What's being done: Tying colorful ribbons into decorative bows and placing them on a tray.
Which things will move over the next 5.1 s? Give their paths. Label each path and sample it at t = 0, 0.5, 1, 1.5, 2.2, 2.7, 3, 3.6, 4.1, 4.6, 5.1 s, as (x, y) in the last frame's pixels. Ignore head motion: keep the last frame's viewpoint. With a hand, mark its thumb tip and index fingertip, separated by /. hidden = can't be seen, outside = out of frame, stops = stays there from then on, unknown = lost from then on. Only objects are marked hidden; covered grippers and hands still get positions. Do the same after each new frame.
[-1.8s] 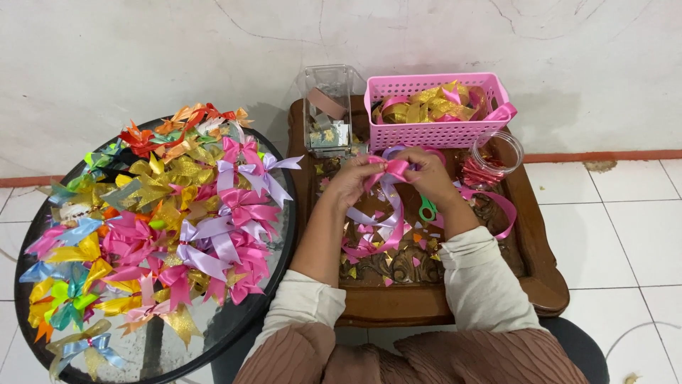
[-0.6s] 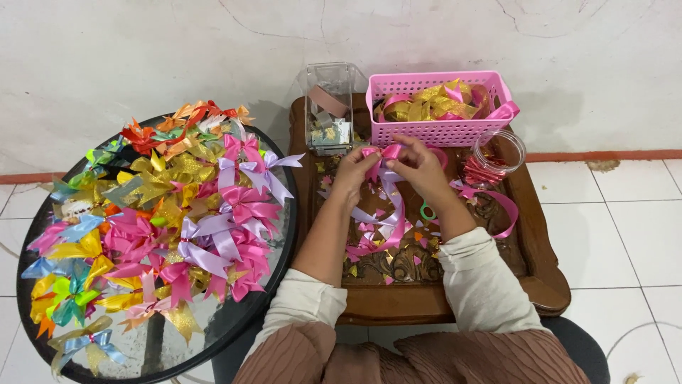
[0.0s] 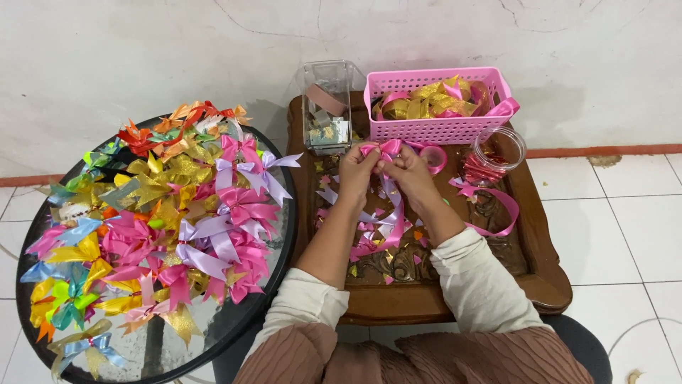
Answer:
pink ribbon bow: (380, 150) (385, 160) (387, 163) (380, 159) (385, 161) (385, 165) (380, 162) stops
left hand: (379, 150)/(378, 143) (392, 159)/(391, 153) (390, 166)/(388, 162) (382, 160)/(383, 157) (395, 159)/(390, 157) (395, 166)/(389, 163) (386, 161)/(385, 154) (383, 153)/(383, 153) (380, 150)/(378, 150) stops
right hand: (375, 163)/(381, 148) (387, 153)/(388, 147) (390, 154)/(389, 151) (383, 157)/(381, 153) stops

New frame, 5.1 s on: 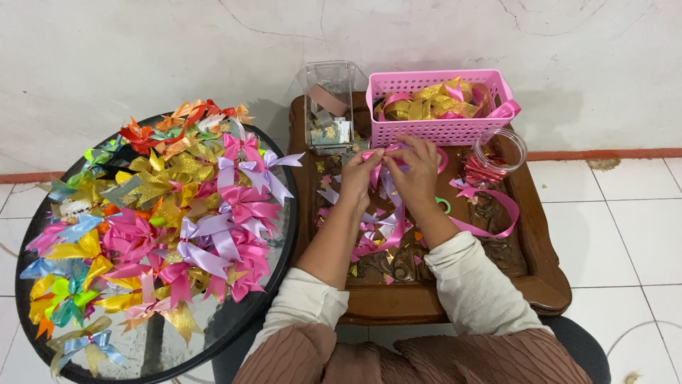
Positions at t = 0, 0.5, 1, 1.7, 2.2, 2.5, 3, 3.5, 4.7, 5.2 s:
right hand: (387, 158)/(387, 156) (382, 160)/(382, 158) (384, 159)/(388, 158) (388, 160)/(387, 151) (390, 166)/(387, 156) (380, 162)/(381, 151) (391, 158)/(392, 142) (395, 153)/(392, 139) (375, 162)/(383, 155) (382, 168)/(391, 149)

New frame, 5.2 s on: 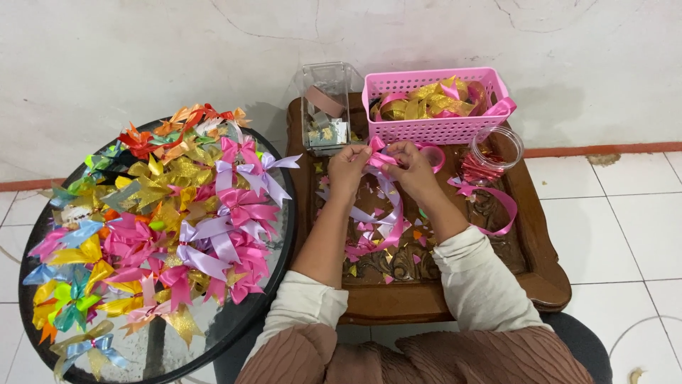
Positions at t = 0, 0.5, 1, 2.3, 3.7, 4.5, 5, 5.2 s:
pink ribbon bow: (377, 156) (379, 160) (380, 157) (379, 155) (379, 155) (319, 129) (316, 90) (308, 76)
left hand: (370, 150)/(370, 149) (374, 153)/(374, 151) (378, 152)/(376, 149) (386, 167)/(383, 166) (389, 164)/(383, 163) (375, 170)/(372, 173) stops
right hand: (380, 168)/(388, 148) (381, 161)/(380, 158) (377, 162)/(388, 137) (378, 159)/(385, 141) (387, 156)/(388, 148) (324, 127)/(320, 118) (324, 83)/(317, 77) (313, 74)/(313, 70)

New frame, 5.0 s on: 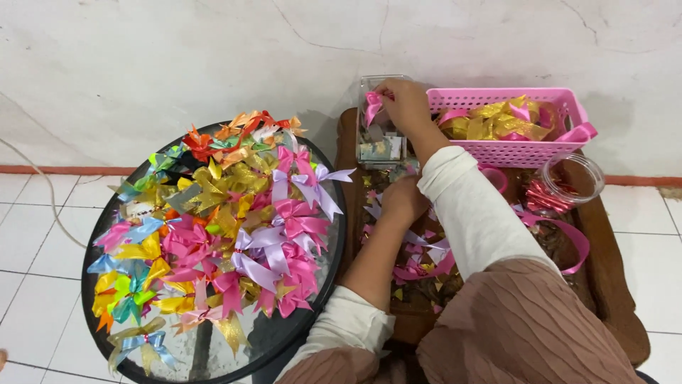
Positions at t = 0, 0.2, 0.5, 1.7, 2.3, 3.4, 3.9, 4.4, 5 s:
pink ribbon bow: (373, 105) (368, 90) (376, 101) (375, 130) stops
pink ribbon strip: (440, 267) (440, 267) (440, 267) (440, 267) (440, 267) (395, 263) (430, 266) stops
left hand: (427, 191)/(425, 196) (426, 193)/(423, 196) (429, 194)/(423, 196) (428, 184)/(425, 181) (415, 181)/(414, 179) (420, 175)/(417, 178) (421, 176)/(420, 178) (471, 221)/(471, 219) (486, 249)/(489, 243)
right hand: (382, 97)/(375, 91) (373, 88)/(374, 85) (387, 99)/(382, 95) (435, 130)/(435, 121) (473, 182)/(473, 178) (399, 268)/(405, 263) (474, 229)/(497, 226) (476, 194)/(479, 200) (491, 174)/(492, 177)

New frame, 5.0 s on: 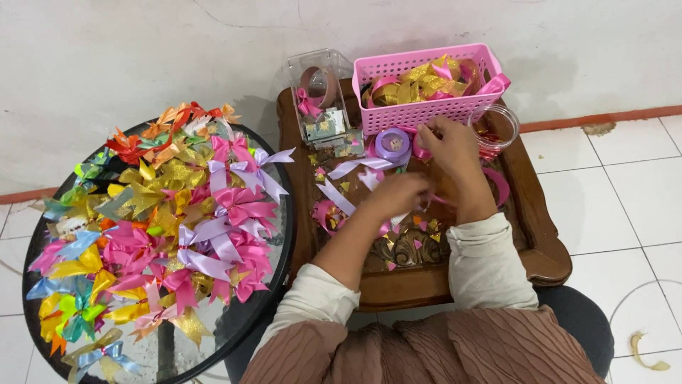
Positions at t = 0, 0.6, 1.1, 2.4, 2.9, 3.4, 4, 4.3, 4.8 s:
pink ribbon strip: (499, 185) (415, 142) (390, 139) (370, 135) (400, 133) (392, 136) (399, 113) (384, 115) (383, 115)
left hand: (426, 202)/(428, 196) (374, 169)/(371, 153) (361, 152)/(366, 140) (332, 126)/(345, 122) (372, 143)/(365, 117) (361, 132)/(388, 140) (380, 146)/(389, 140) (371, 137)/(376, 129) (374, 134)/(380, 123)
right hand: (419, 131)/(421, 134) (401, 144)/(402, 142) (401, 121)/(386, 140) (401, 142)/(401, 146) (405, 137)/(402, 148) (403, 128)/(395, 137) (415, 120)/(409, 117) (393, 131)/(395, 127) (390, 133)/(391, 133)

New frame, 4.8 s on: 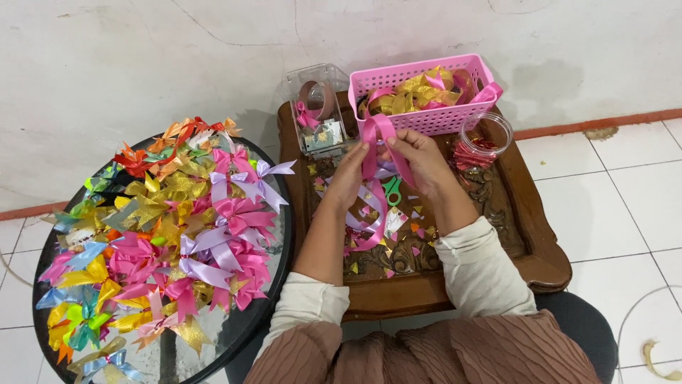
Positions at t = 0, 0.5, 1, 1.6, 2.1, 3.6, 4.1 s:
pink ribbon strip: (378, 124) (396, 142) (397, 148) (383, 144) (379, 143) (368, 150) (370, 150)
left hand: (370, 142)/(377, 132) (379, 150)/(400, 159) (391, 187)/(390, 178) (376, 151)/(371, 147) (381, 153)/(373, 140) (377, 154)/(372, 151) (375, 157)/(374, 155)
right hand: (385, 141)/(386, 141) (410, 137)/(404, 144) (418, 127)/(416, 130) (377, 143)/(385, 143) (379, 135)/(385, 144) (375, 160)/(375, 154) (377, 153)/(378, 156)

